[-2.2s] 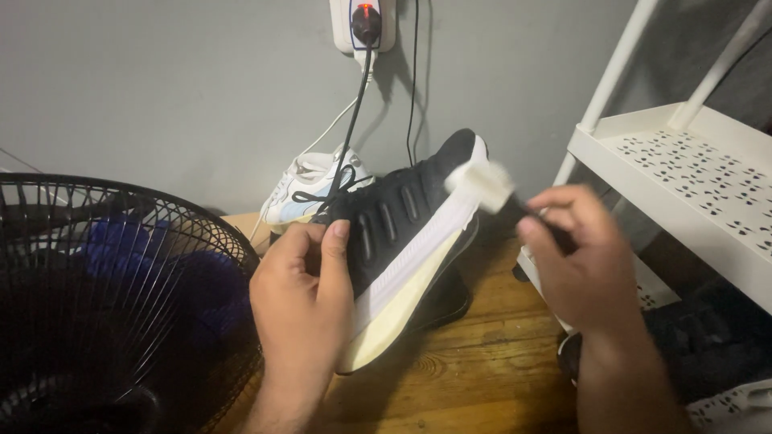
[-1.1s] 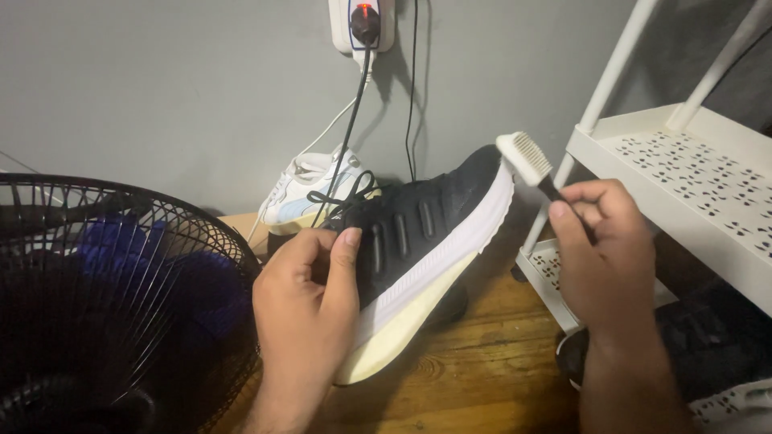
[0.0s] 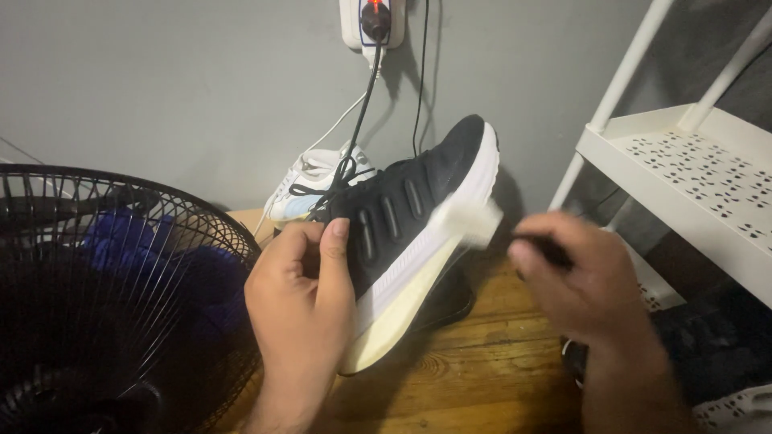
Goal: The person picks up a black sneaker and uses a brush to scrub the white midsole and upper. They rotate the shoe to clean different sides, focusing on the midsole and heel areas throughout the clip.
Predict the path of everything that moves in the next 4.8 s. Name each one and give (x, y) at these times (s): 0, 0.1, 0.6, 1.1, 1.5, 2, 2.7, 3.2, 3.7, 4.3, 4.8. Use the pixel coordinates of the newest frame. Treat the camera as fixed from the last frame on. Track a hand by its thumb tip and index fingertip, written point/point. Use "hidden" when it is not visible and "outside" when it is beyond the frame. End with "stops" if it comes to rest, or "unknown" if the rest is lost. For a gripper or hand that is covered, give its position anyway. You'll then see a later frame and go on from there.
black sneaker with white midsole: (398, 236) (396, 236) (386, 225) (385, 223) (383, 223) (387, 223) (391, 226) (399, 232) (405, 240) (412, 247) (418, 253)
white shoe brush with black handle: (496, 231) (526, 197) (473, 260) (517, 201) (503, 218) (495, 223) (517, 200) (490, 226) (539, 184) (557, 171) (557, 176)
left hand: (336, 224)/(337, 260) (336, 225)/(336, 254) (327, 222)/(328, 249) (326, 220)/(328, 249) (325, 219)/(327, 249) (327, 220)/(331, 246) (332, 221)/(334, 247) (339, 223)/(339, 253) (348, 226)/(345, 259) (354, 230)/(349, 262) (361, 237)/(353, 270)
right hand: (518, 248)/(512, 242) (543, 223)/(542, 224) (497, 272)/(492, 274) (535, 226)/(531, 231) (523, 241)/(517, 235) (517, 239)/(507, 239) (536, 224)/(534, 216) (514, 245)/(508, 244) (555, 209)/(554, 208) (565, 199)/(570, 191) (567, 196)/(573, 198)

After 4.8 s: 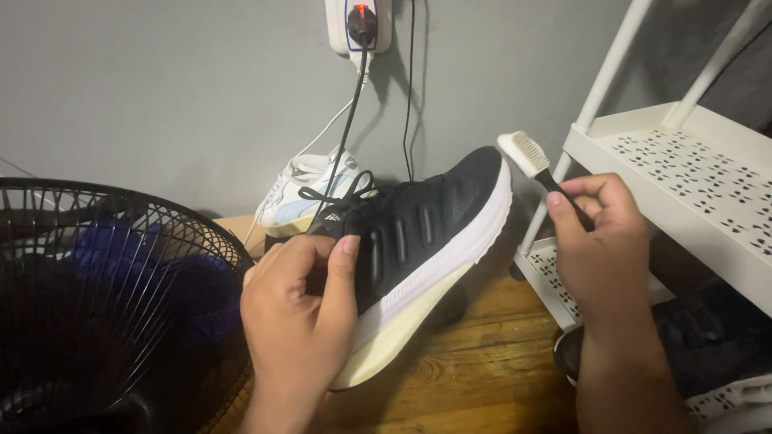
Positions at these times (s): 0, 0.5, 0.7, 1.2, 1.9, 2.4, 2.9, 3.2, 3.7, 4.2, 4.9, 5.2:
black sneaker with white midsole: (407, 257) (409, 264) (405, 261) (406, 263) (404, 258) (391, 247) (387, 241) (385, 239) (385, 235) stops
white shoe brush with black handle: (543, 176) (549, 171) (562, 169) (544, 175) (527, 190) (533, 182) (507, 197) (481, 229) (498, 207) (469, 252) (490, 215) (470, 242)
left hand: (349, 242)/(341, 275) (349, 246)/(340, 285) (346, 245)/(338, 279) (353, 247)/(343, 282) (347, 242)/(337, 275) (332, 235)/(328, 268) (324, 234)/(325, 266) (322, 233)/(322, 262) (325, 231)/(325, 256) (329, 234)/(327, 256) (324, 232)/(328, 254) (323, 232)/(327, 258)
right hand: (554, 196)/(559, 198) (562, 194)/(566, 198) (575, 193)/(579, 194) (558, 198)/(560, 194) (544, 213)/(547, 209) (546, 208)/(546, 204) (529, 219)/(526, 219) (506, 244)/(499, 238) (514, 235)/(509, 248) (491, 263)/(485, 269) (514, 235)/(508, 233) (491, 254)/(484, 264)

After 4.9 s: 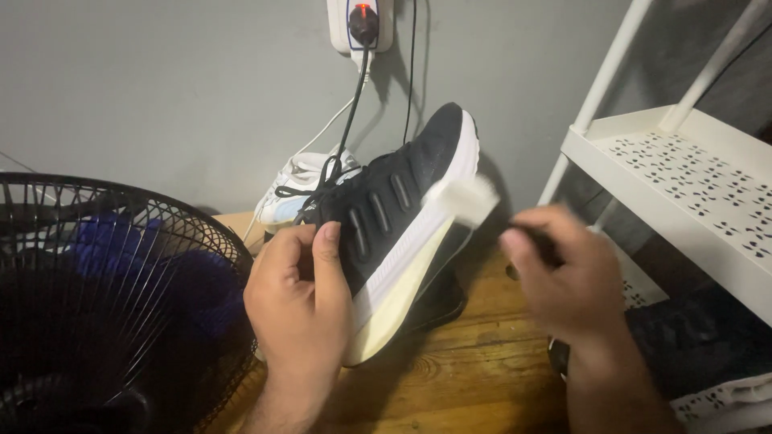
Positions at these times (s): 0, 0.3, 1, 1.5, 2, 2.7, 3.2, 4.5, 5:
black sneaker with white midsole: (387, 230) (387, 229) (382, 225) (387, 227) (396, 238) (399, 248) (397, 251) (398, 244) (391, 236)
white shoe brush with black handle: (490, 215) (469, 241) (502, 208) (477, 238) (525, 185) (566, 171) (555, 170) (553, 167) (498, 208)
left hand: (326, 228)/(329, 251) (325, 228)/(329, 254) (321, 226)/(324, 248) (325, 229)/(328, 250) (340, 233)/(338, 257) (332, 232)/(334, 268) (324, 230)/(323, 277) (321, 224)/(321, 271) (321, 224)/(329, 256)
right hand: (513, 234)/(507, 233) (490, 253)/(482, 262) (521, 230)/(514, 231) (499, 254)/(492, 237) (540, 210)/(545, 202) (572, 200)/(586, 199) (562, 191)/(566, 199) (552, 197)/(535, 210) (507, 235)/(504, 248)

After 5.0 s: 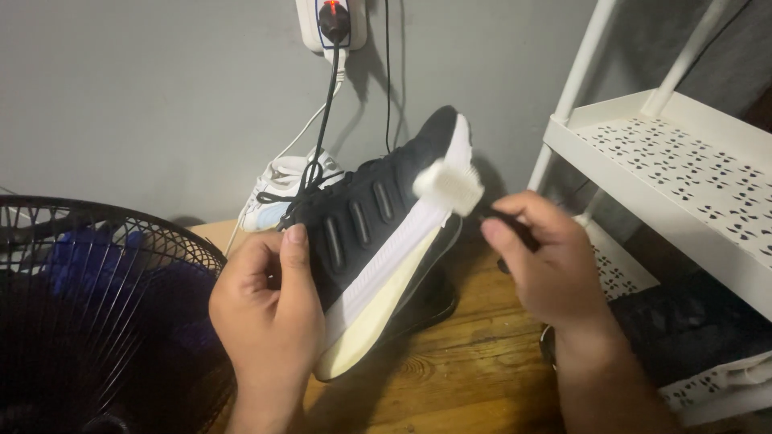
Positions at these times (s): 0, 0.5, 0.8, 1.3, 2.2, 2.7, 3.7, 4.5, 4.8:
black sneaker with white midsole: (367, 240) (371, 236) (353, 221) (352, 218) (373, 216) (377, 222) (378, 224) (363, 240) (363, 243)
white shoe brush with black handle: (476, 204) (518, 178) (495, 201) (478, 206) (525, 181) (543, 162) (489, 186) (448, 233) (460, 222)
left hand: (293, 231)/(304, 264) (312, 242)/(310, 269) (326, 242)/(313, 265) (342, 248)/(319, 262) (389, 268)/(364, 283) (383, 261)/(357, 279) (380, 258)/(356, 273) (310, 239)/(305, 263) (306, 239)/(305, 268)
right hand: (487, 231)/(485, 244) (527, 203)/(524, 199) (521, 227)/(518, 205) (498, 232)/(500, 219) (534, 204)/(542, 192) (559, 193)/(554, 202) (479, 236)/(496, 192) (472, 265)/(452, 238) (480, 243)/(466, 217)

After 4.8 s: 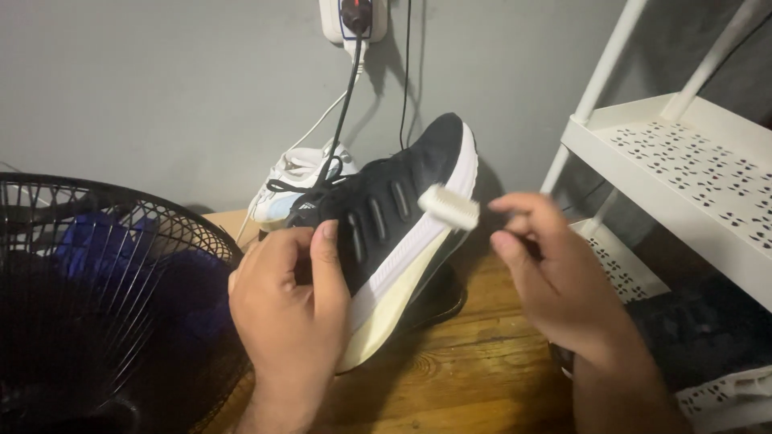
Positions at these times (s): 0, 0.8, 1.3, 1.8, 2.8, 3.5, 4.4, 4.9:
white shoe brush with black handle: (478, 219) (508, 182) (483, 216) (512, 183) (516, 180) (499, 200) (474, 218) (472, 220)
right hand: (498, 241)/(484, 215) (528, 210)/(527, 192) (509, 235)/(505, 223) (533, 208)/(532, 198) (534, 209)/(533, 197) (522, 222)/(519, 219) (493, 245)/(497, 253) (491, 246)/(493, 249)

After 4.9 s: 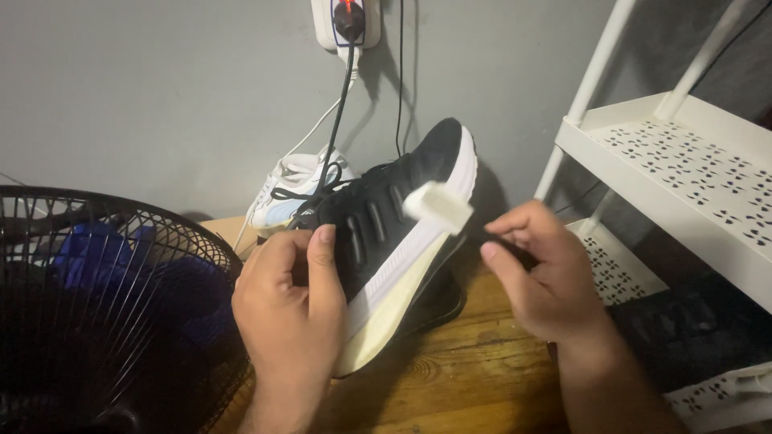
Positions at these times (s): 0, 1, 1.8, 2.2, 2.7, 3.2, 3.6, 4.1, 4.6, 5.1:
black sneaker with white midsole: (384, 240) (450, 301) (455, 222) (440, 204) (442, 242) stops
white shoe brush with black handle: (467, 223) (501, 230) (554, 194) (522, 193) (492, 218) (442, 225) (468, 200) (441, 218) (450, 211) (485, 184)
left hand: (323, 232)/(322, 262) (444, 302)/(417, 299) (470, 335)/(364, 210) (429, 303)/(375, 192) (398, 302)/(392, 217) (383, 301)/(390, 227) (372, 303)/(396, 246) (384, 306)/(403, 253) (391, 300)/(407, 254) (379, 312)/(407, 255)
right hand: (486, 248)/(489, 252) (449, 337)/(491, 267) (492, 207)/(506, 208) (473, 225)/(472, 224) (472, 255)/(499, 273) (460, 243)/(460, 238) (485, 223)/(484, 220) (465, 238)/(459, 240) (474, 234)/(473, 228) (497, 212)/(498, 209)

